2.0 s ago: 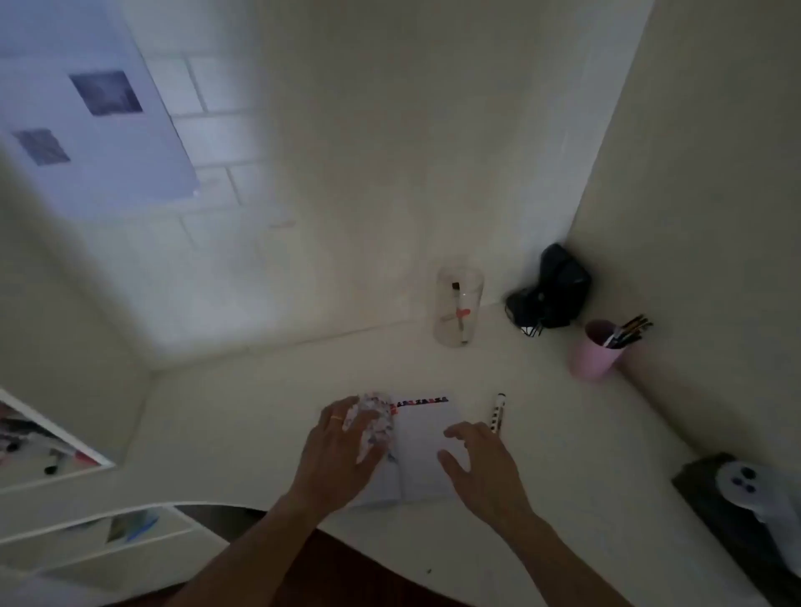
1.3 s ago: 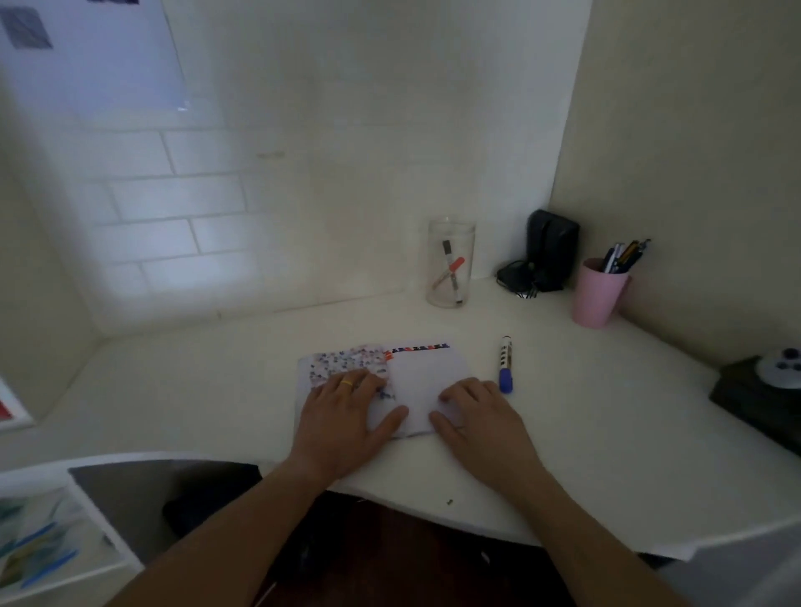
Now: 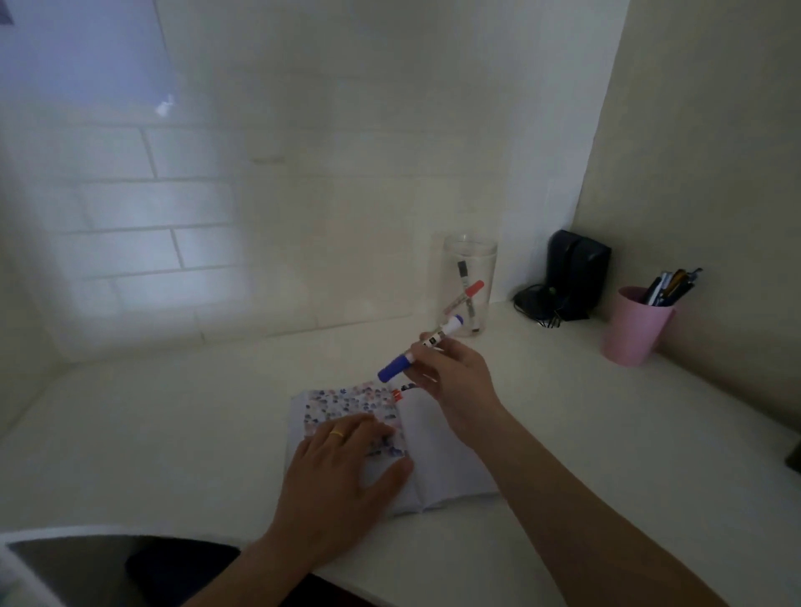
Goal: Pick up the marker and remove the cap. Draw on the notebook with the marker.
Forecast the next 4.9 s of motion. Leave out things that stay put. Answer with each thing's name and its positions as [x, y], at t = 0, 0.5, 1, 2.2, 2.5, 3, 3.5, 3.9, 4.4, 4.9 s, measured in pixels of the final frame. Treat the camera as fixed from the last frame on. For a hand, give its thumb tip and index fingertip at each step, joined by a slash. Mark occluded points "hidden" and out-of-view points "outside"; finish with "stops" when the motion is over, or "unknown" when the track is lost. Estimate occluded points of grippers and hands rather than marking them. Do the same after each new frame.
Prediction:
blue whiteboard marker: [423, 347] [439, 363] [446, 350] [468, 342] [446, 361] [453, 371] stops
blue marker cap: [394, 368] [397, 360] [399, 358] [371, 351] [373, 363] [373, 367] stops
left hand: [406, 462]/[392, 434] [404, 369]/[400, 347] [412, 362]/[411, 366] [387, 351]/[385, 365] [380, 379]/[387, 374] [382, 383]/[381, 380] stops
right hand: [415, 349]/[413, 343] [425, 362]/[422, 356] [429, 343]/[420, 351] [438, 345]/[434, 347] [418, 362]/[415, 366] [420, 378]/[420, 378] stops

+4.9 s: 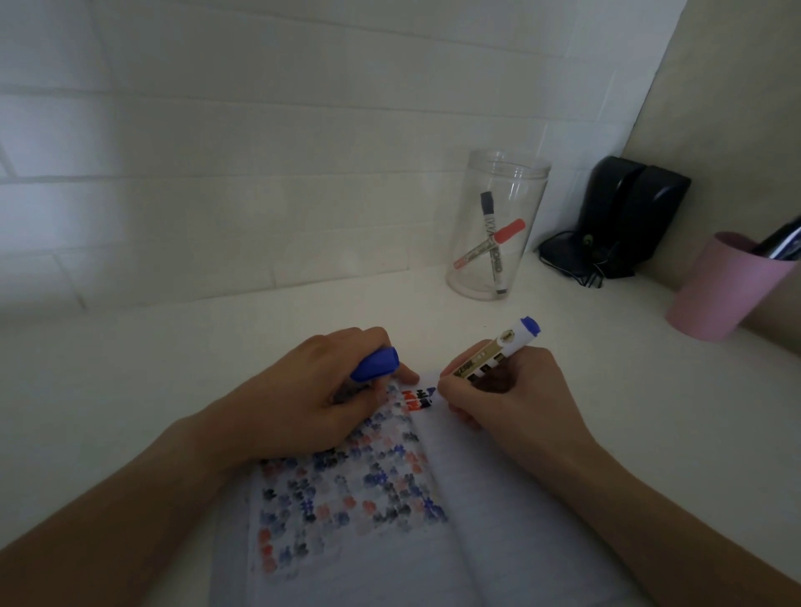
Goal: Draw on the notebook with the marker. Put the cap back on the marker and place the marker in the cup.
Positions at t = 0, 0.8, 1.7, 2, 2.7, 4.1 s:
blue whiteboard marker: [483, 360] [518, 340] [482, 342] [464, 349] [458, 361] [528, 121]
blue marker cap: [376, 365] [381, 345] [387, 348] [391, 352] [388, 367] [560, 64]
left hand: [385, 383]/[385, 387] [376, 341]/[389, 363] [398, 360]/[402, 335] [408, 362]/[411, 337] [404, 342]/[398, 389] [368, 320]/[375, 315]
right hand: [444, 381]/[446, 381] [484, 346]/[477, 329] [490, 348]/[470, 334] [485, 352]/[456, 336] [470, 370]/[447, 348] [539, 108]/[571, 51]

